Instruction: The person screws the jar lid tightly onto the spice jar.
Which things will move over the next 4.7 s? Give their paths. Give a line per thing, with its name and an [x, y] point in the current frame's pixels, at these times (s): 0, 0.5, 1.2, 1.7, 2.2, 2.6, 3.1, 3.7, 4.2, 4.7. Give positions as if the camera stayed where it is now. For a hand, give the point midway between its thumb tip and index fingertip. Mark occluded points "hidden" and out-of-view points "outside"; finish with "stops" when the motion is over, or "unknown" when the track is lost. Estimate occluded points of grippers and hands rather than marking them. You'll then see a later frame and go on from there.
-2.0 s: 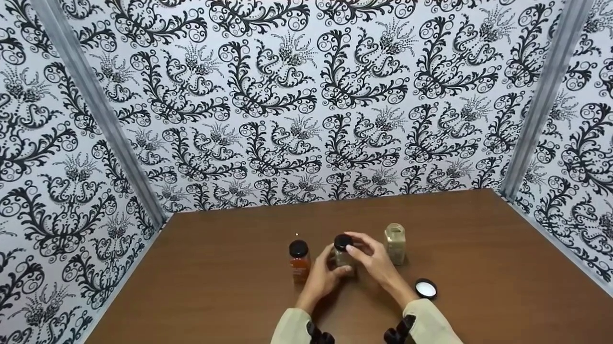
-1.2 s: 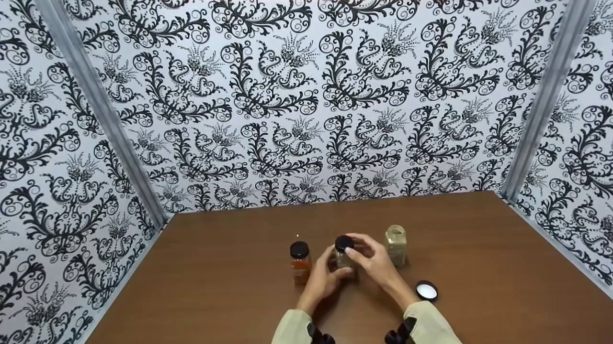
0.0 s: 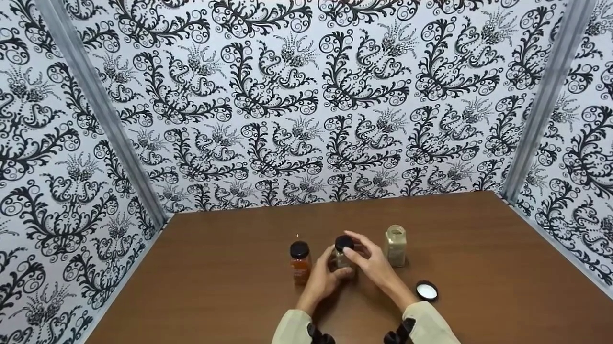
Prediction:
left hand: [350, 259] [350, 258] [350, 259] [350, 259] [350, 259] [346, 250] [349, 239] [358, 235] [374, 229] [389, 233]
right hand: [347, 244] [346, 246] [346, 246] [345, 247] [346, 243] [348, 237] [362, 225] [394, 222] [412, 230] [418, 243]

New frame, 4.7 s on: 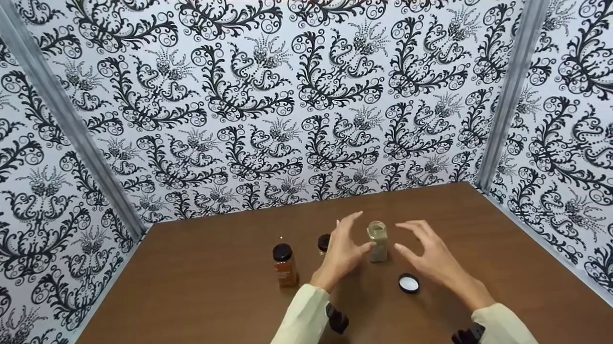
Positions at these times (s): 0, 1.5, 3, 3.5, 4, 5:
black jar lid: [409, 283] [409, 283] [399, 245] [387, 233] [377, 226] [378, 219]
left hand: [370, 230] [380, 241] stops
right hand: [399, 238] [399, 285] [394, 247] [385, 233] [377, 229] [381, 223]

